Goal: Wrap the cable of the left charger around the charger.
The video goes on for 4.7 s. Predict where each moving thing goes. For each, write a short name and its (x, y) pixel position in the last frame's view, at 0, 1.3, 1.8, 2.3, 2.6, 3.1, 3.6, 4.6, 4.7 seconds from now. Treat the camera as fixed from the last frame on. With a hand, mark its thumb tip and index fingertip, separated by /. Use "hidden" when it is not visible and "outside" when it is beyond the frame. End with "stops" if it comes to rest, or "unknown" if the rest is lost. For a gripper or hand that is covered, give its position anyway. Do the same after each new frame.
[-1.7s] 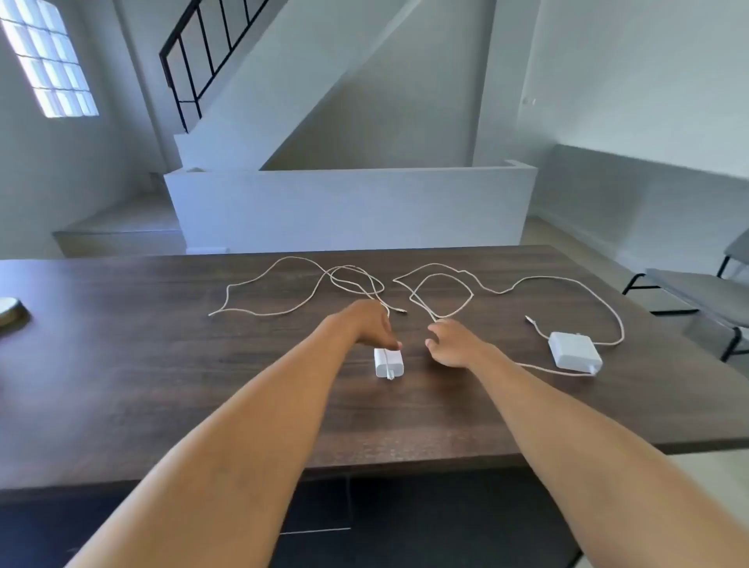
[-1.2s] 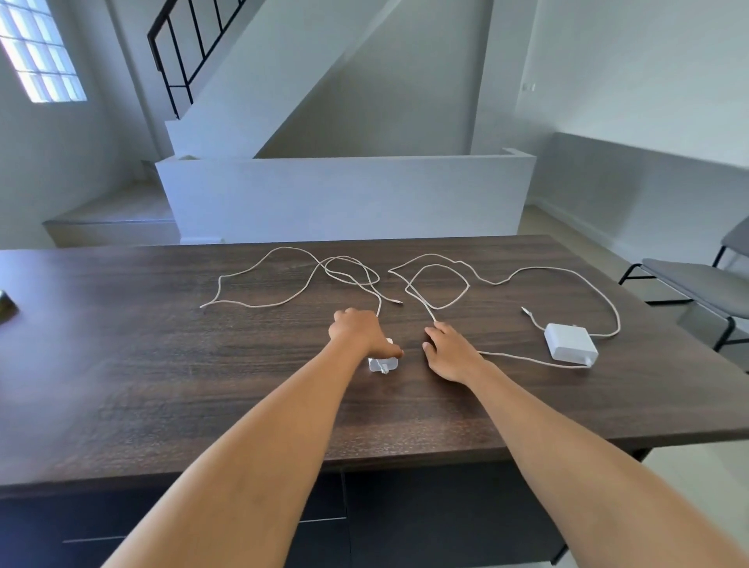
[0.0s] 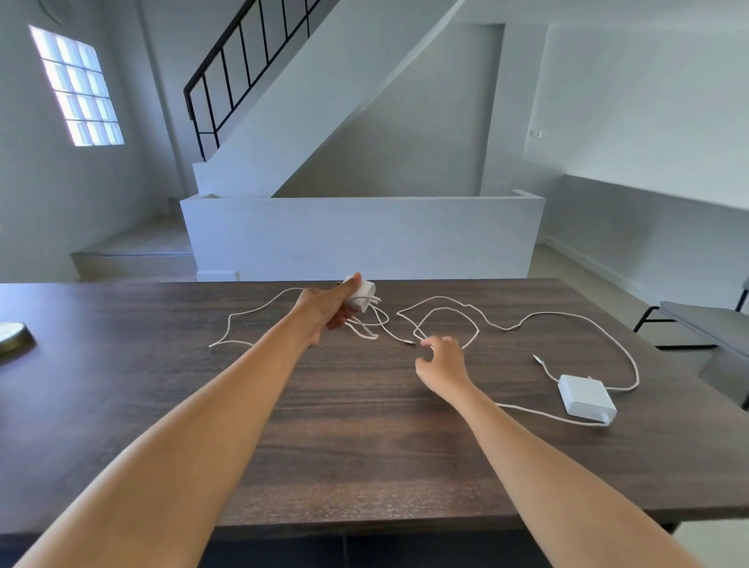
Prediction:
small white charger with cable: (360, 294) (308, 266) (319, 301) (331, 315) (326, 280) (294, 251) (298, 280) (314, 247) (309, 243)
left hand: (363, 273)/(357, 300) (320, 268)/(305, 274) (318, 308)/(303, 312) (324, 316)/(337, 323) (317, 282)/(331, 287) (298, 246)/(292, 259) (305, 287)/(291, 297) (305, 251)/(314, 253) (305, 247)/(312, 251)
right hand: (422, 360)/(422, 344) (393, 313)/(387, 332) (378, 266)/(372, 280) (356, 263)/(357, 266) (357, 281)/(357, 295) (315, 306)/(309, 331) (324, 282)/(322, 301) (343, 282)/(348, 313) (335, 286)/(341, 316)

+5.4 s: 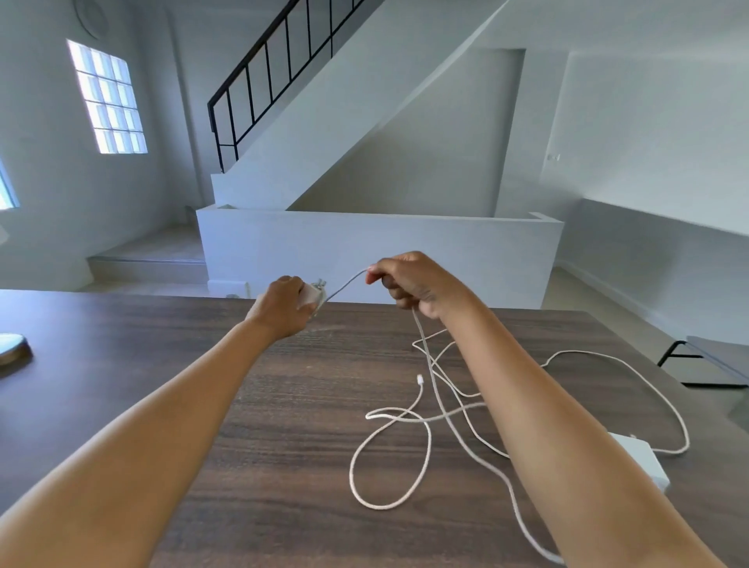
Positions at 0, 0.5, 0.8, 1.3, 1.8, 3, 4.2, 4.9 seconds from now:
small white charger with cable: (311, 296) (344, 321) (326, 273) (294, 252) (308, 287) (309, 280) (319, 243) (306, 286)
left hand: (310, 302)/(299, 301) (335, 326)/(347, 322) (319, 279)/(331, 279) (302, 256)/(296, 258) (313, 293)/(309, 291) (314, 283)/(307, 298) (316, 245)/(318, 249) (302, 295)/(294, 280)
right hand: (372, 269)/(370, 282) (387, 257)/(385, 271) (363, 282)/(367, 300) (330, 306)/(331, 334) (364, 279)/(364, 300) (349, 319)/(354, 341) (346, 298)/(345, 330) (371, 272)/(372, 290)

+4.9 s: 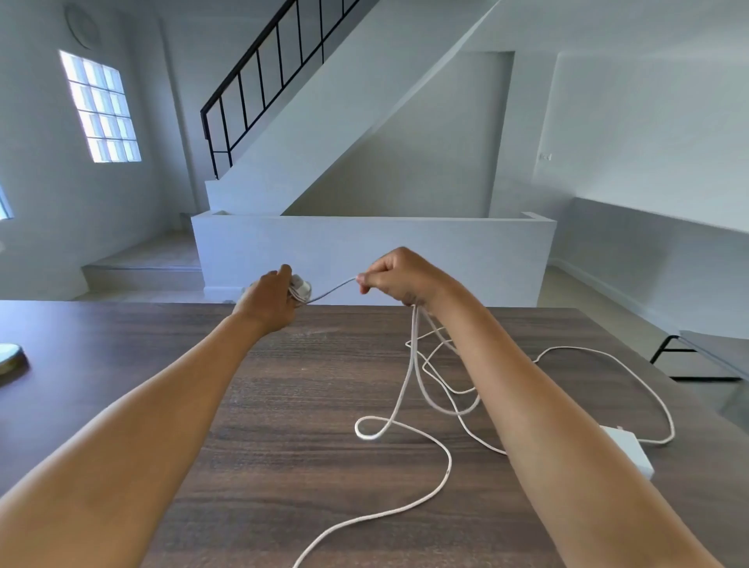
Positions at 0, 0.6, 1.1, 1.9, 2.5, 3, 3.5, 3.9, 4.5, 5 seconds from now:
small white charger with cable: (298, 289) (334, 291) (316, 248) (328, 319) (335, 252) (317, 236) (298, 246) (318, 302) (354, 355) (333, 259)
left hand: (295, 298)/(287, 284) (317, 297)/(338, 295) (314, 251)/(315, 253) (319, 325)/(319, 312) (324, 256)/(335, 257) (317, 240)/(316, 242) (303, 245)/(284, 254) (318, 310)/(304, 300) (340, 358)/(362, 349) (323, 271)/(331, 268)
right hand: (360, 274)/(362, 291) (378, 257)/(376, 274) (346, 291)/(345, 316) (383, 258)/(375, 272) (363, 287)/(360, 306) (381, 292)/(379, 313) (388, 331)/(396, 350) (411, 270)/(431, 289) (443, 239)/(451, 253) (403, 318)/(405, 339)

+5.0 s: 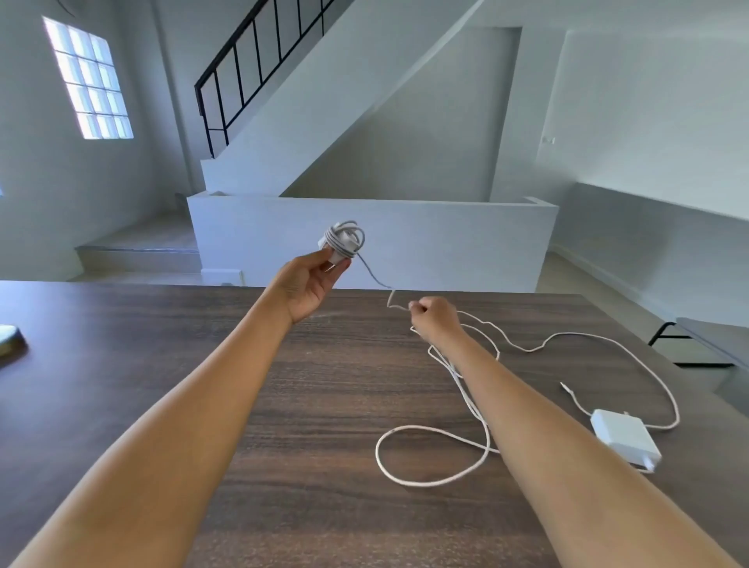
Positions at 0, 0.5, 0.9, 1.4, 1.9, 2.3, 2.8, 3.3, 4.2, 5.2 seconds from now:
small white charger with cable: (342, 240) (335, 257) (345, 270) (356, 312) (348, 229) (331, 243) (331, 274) (356, 298) (341, 239) (355, 249)
left hand: (332, 252)/(341, 249) (335, 263)/(327, 273) (338, 277)/(334, 270) (343, 312)/(360, 310) (343, 242)/(350, 242) (332, 252)/(323, 262) (326, 281)/(322, 264) (343, 305)/(363, 304) (339, 241)/(335, 244) (344, 257)/(366, 252)
right hand: (412, 301)/(415, 323) (374, 288)/(389, 317) (386, 258)/(391, 271) (395, 262)/(409, 261) (380, 289)/(390, 331) (358, 288)/(368, 329) (392, 248)/(393, 263) (404, 237)/(406, 255) (361, 287)/(354, 304) (394, 254)/(402, 276)

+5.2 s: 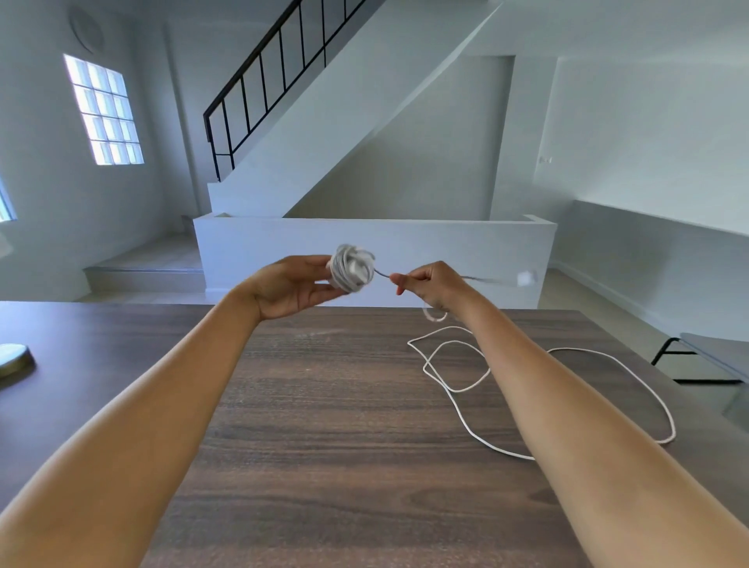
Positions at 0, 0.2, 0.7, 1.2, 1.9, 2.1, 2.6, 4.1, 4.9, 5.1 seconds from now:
small white charger with cable: (350, 268) (346, 246) (328, 277) (349, 328) (325, 254) (312, 262) (318, 287) (360, 271) (361, 280) (363, 282)
left hand: (337, 276)/(359, 272) (337, 258)/(347, 252) (318, 281)/(311, 280) (339, 326)/(356, 325) (320, 262)/(323, 258) (310, 270)/(308, 275) (307, 293)/(310, 282) (346, 274)/(360, 268) (346, 282)/(359, 276) (348, 283)/(360, 279)
right hand: (387, 272)/(395, 294) (376, 290)/(376, 313) (369, 308)/(369, 323) (389, 251)/(394, 267) (361, 298)/(376, 328) (346, 302)/(364, 328) (385, 277)/(387, 294) (406, 259)/(407, 261) (388, 279)/(385, 275) (389, 279)/(380, 276)

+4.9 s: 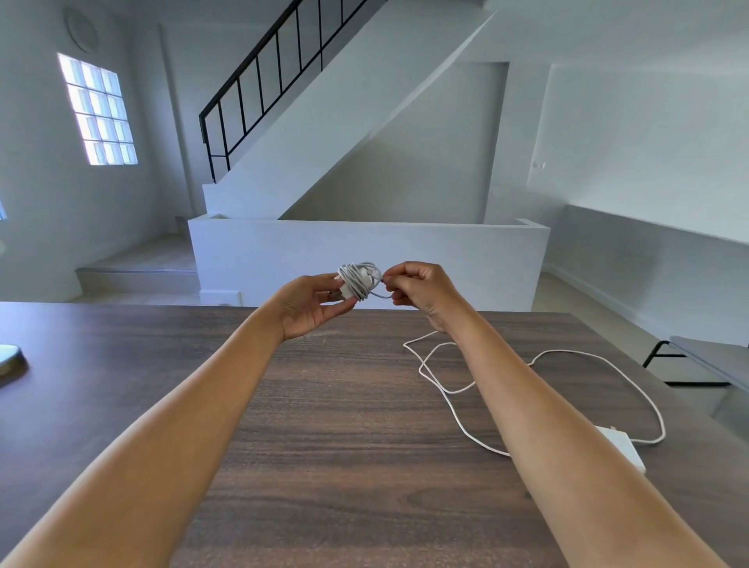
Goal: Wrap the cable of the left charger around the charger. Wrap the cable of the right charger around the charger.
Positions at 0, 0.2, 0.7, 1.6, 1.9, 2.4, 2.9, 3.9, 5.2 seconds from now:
small white charger with cable: (358, 281) (362, 283) (344, 298) (298, 378) (293, 390) stops
large square white charger with cable: (621, 450) (621, 450) (621, 450) (621, 450) (621, 450) (621, 450) (621, 450) (596, 414) (348, 323)
left hand: (343, 283)/(356, 278) (345, 285)/(357, 281) (337, 305)/(349, 297) (287, 387)/(298, 380) (282, 394)/(289, 392) (357, 357)/(353, 348) (615, 433)/(576, 414) (605, 426)/(581, 410) (348, 309)/(349, 313)
right hand: (385, 281)/(382, 277) (385, 281)/(377, 278) (381, 269)/(384, 274) (343, 370)/(346, 370) (335, 386)/(340, 386) (433, 366)/(430, 366) (684, 463)/(667, 468) (668, 492)/(680, 474) (371, 331)/(400, 337)

